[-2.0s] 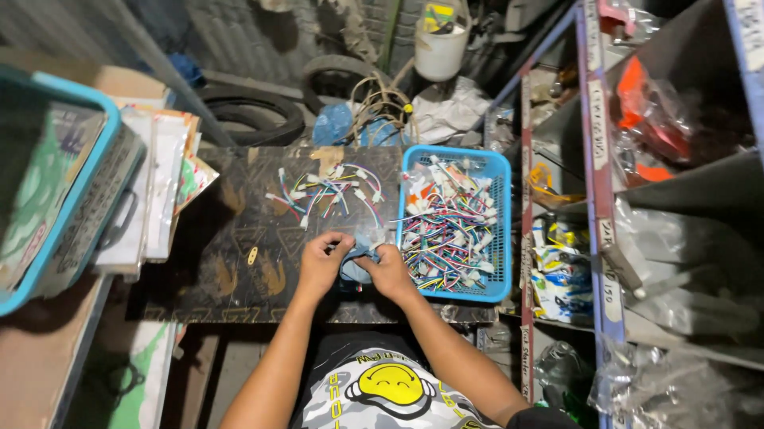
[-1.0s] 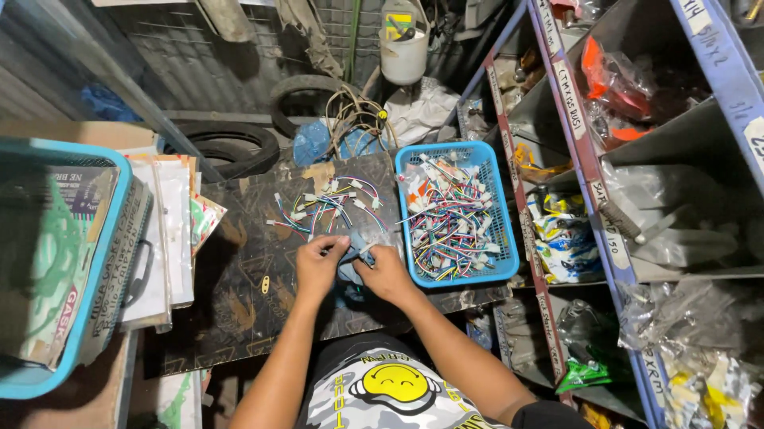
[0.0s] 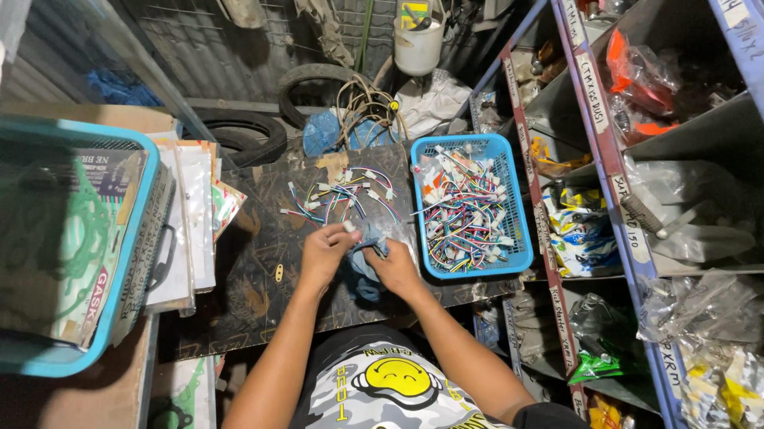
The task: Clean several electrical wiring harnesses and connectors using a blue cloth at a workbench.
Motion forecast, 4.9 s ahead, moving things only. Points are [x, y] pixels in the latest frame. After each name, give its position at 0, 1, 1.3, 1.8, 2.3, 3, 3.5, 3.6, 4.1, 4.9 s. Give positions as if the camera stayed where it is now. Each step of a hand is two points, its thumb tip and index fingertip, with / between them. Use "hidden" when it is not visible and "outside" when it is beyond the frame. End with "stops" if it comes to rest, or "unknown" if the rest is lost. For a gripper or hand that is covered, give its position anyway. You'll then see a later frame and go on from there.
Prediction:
blue cloth: [365, 260] [382, 239] [384, 240] [421, 227] [430, 252] [438, 274] [408, 326] [404, 337] [379, 375] [375, 371]
multicolored wiring harness with white connectors: [353, 236] [354, 234] [372, 246] [404, 234] [427, 232] [435, 247] [400, 305] [389, 321] [354, 352] [366, 343]
left hand: [356, 235]/[350, 227] [359, 228]/[343, 207] [381, 236]/[360, 211] [409, 252]/[397, 229] [425, 224]/[425, 224] [426, 244]/[425, 245] [393, 297]/[393, 297] [381, 307]/[382, 307] [336, 336]/[341, 331] [358, 334]/[360, 332]
right hand: [363, 248]/[374, 261] [394, 211]/[396, 221] [376, 233]/[381, 239] [426, 218]/[427, 223] [426, 240]/[436, 249] [430, 258]/[444, 271] [401, 320]/[413, 330] [394, 336]/[407, 347] [369, 377]/[375, 383] [371, 362]/[372, 365]

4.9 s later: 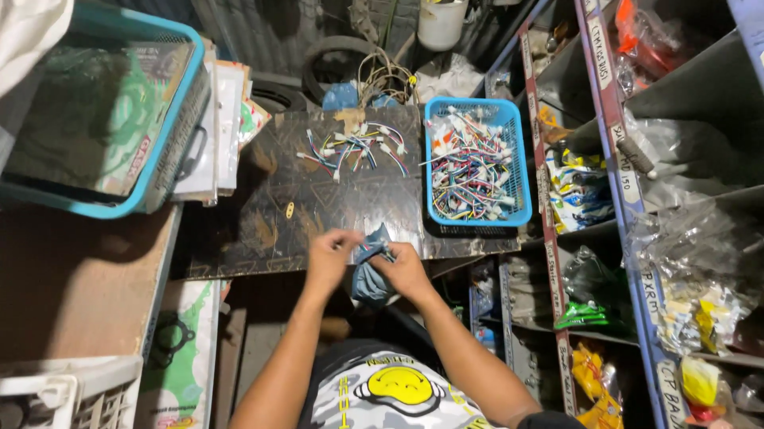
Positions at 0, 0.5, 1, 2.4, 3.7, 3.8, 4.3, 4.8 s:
blue cloth: [371, 268] [388, 245] [433, 202] [432, 154] [365, 194] [367, 190] [368, 149] [384, 143]
multicolored wiring harness with white connectors: [365, 245] [375, 214] [419, 173] [469, 120] hidden hidden hidden hidden
multicolored wiring harness with white connectors: hidden hidden hidden hidden [333, 170] [332, 166] [374, 123] [391, 114]
left hand: [359, 238]/[361, 238] [358, 200]/[363, 204] [402, 161]/[404, 163] [396, 115]/[395, 113] [336, 176]/[326, 179] [333, 175]/[326, 175] [364, 138]/[357, 131] [380, 130]/[373, 134]
right hand: [369, 260]/[369, 263] [388, 233]/[394, 240] [434, 185]/[439, 189] [466, 131]/[465, 133] [343, 187]/[338, 174] [345, 188]/[340, 175] [372, 128]/[372, 131] [388, 129]/[384, 129]

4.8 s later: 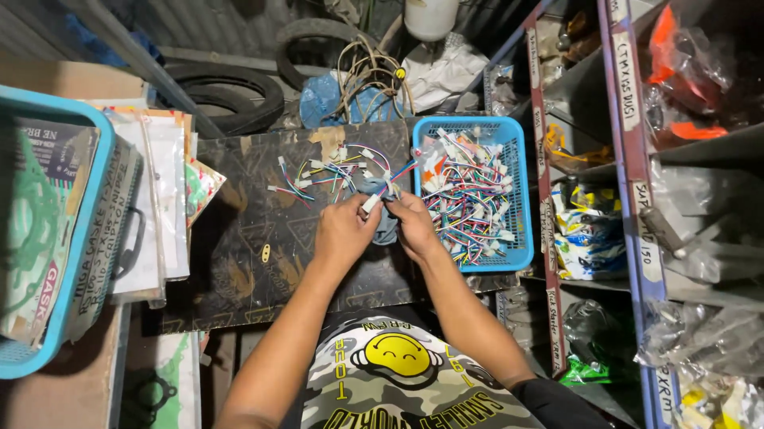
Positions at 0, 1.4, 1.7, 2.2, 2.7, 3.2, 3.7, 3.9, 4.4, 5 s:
blue cloth: [382, 214] [404, 213] [392, 224] [390, 226] [393, 227] [404, 211] [419, 211] [437, 213] [411, 255] [392, 267]
multicolored wiring harness with white connectors: [390, 182] [408, 202] [408, 190] [406, 184] [409, 184] [420, 190] [431, 201] [441, 199] [427, 223] [392, 224]
left hand: [378, 208]/[369, 209] [399, 224]/[385, 227] [397, 215]/[383, 218] [395, 212]/[384, 214] [399, 215]/[385, 216] [404, 218]/[390, 217] [417, 224]/[411, 219] [424, 218]/[428, 218] [423, 227]/[416, 204] [401, 233]/[403, 233]
right hand: [387, 197]/[382, 196] [421, 197]/[421, 200] [403, 200]/[402, 203] [399, 198]/[401, 199] [405, 198]/[406, 201] [415, 198]/[416, 198] [446, 196]/[448, 193] [474, 200]/[475, 198] [424, 249]/[424, 226] [405, 247]/[416, 260]

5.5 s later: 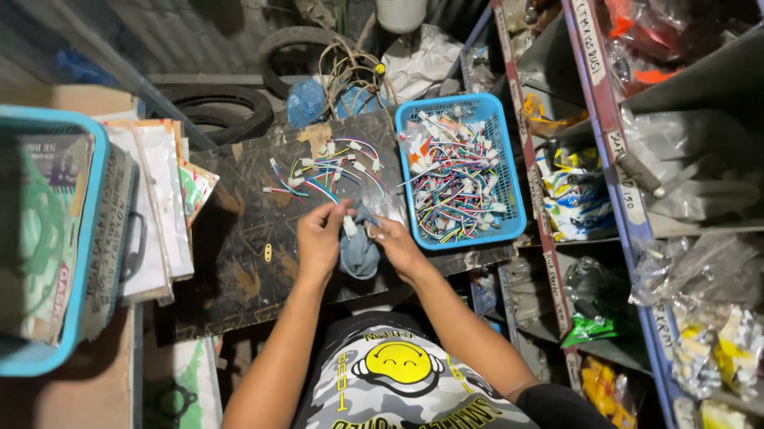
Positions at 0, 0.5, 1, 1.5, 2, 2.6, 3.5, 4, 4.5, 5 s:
blue cloth: [359, 248] [360, 251] [388, 242] [388, 242] [388, 242] [341, 240] [349, 239] stops
multicolored wiring harness with white connectors: [333, 201] [328, 201] [376, 189] [437, 166] hidden hidden hidden hidden hidden hidden
multicolored wiring harness with white connectors: [371, 178] [371, 178] [371, 178] [371, 178] [371, 178] [373, 175] [345, 199] [353, 189] stops
left hand: [345, 207]/[354, 204] [332, 202]/[348, 201] [381, 194]/[391, 195] [415, 183]/[422, 179] [402, 200]/[409, 200] [331, 235]/[333, 240] [337, 195]/[342, 208] [350, 192]/[349, 190] [345, 189]/[344, 179] [351, 183]/[350, 177]
right hand: [364, 225]/[354, 223] [355, 254]/[360, 214] [389, 217]/[390, 202] [457, 168]/[456, 165] [423, 187]/[419, 178] [367, 202]/[373, 186] [350, 207]/[366, 202] [363, 184]/[362, 181] [356, 185]/[356, 186] [361, 185]/[358, 191]

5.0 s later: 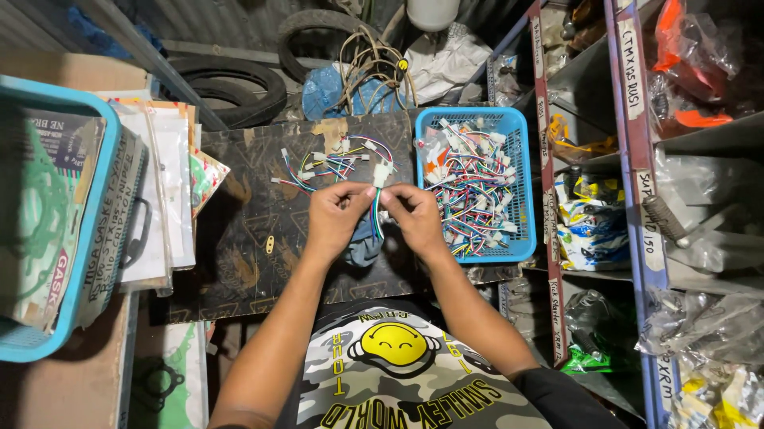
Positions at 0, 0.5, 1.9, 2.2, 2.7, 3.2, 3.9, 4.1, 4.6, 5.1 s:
blue cloth: [362, 241] [362, 241] [373, 218] [361, 215] [362, 212] [375, 217] [383, 209] [387, 210] [387, 215] [391, 218]
multicolored wiring harness with white connectors: [377, 203] [371, 189] [368, 179] [353, 176] [352, 167] [326, 151] [396, 193] [392, 194] [387, 196] [404, 188]
left hand: [374, 195]/[373, 188] [375, 187]/[374, 187] [361, 179]/[357, 154] [343, 156]/[352, 158] [344, 145]/[356, 155] [319, 136]/[329, 136] [393, 207]/[399, 210] [393, 201]/[392, 217] [391, 199]/[391, 216] [398, 189]/[403, 207]
right hand: [384, 198]/[380, 203] [374, 208]/[374, 208] [367, 195]/[369, 196] [363, 199]/[368, 208] [364, 195]/[370, 204] [375, 202]/[385, 210] [417, 158]/[407, 181] [417, 158]/[405, 170] [407, 171]/[390, 171] [442, 166]/[409, 165]

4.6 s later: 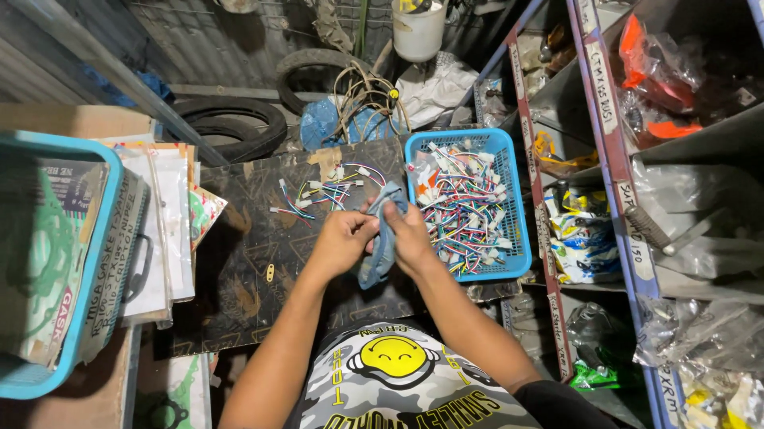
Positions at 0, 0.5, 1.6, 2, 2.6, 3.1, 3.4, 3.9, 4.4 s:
blue cloth: [381, 238] [390, 240] [377, 267] [380, 261] [445, 237] [419, 254] [376, 239] [341, 237] [314, 225]
multicolored wiring harness with white connectors: [372, 222] [389, 213] [374, 238] [372, 213] [477, 177] hidden hidden hidden hidden
small wiring harness with white connector: hidden hidden hidden hidden hidden hidden hidden [334, 205] [296, 205]
left hand: [376, 225]/[377, 241] [382, 215]/[388, 232] [376, 229]/[381, 249] [367, 205]/[382, 211] [417, 222]/[429, 219] [414, 261]/[417, 254] [369, 241]/[365, 238] [329, 257]/[331, 253] [294, 228]/[296, 224]
right hand: [389, 197]/[373, 198] [423, 191]/[392, 191] [408, 204]/[395, 213] [393, 212]/[371, 208] [488, 180]/[463, 179] [437, 194]/[425, 193] [363, 226]/[361, 228] [340, 234]/[342, 213] [310, 217]/[313, 214]

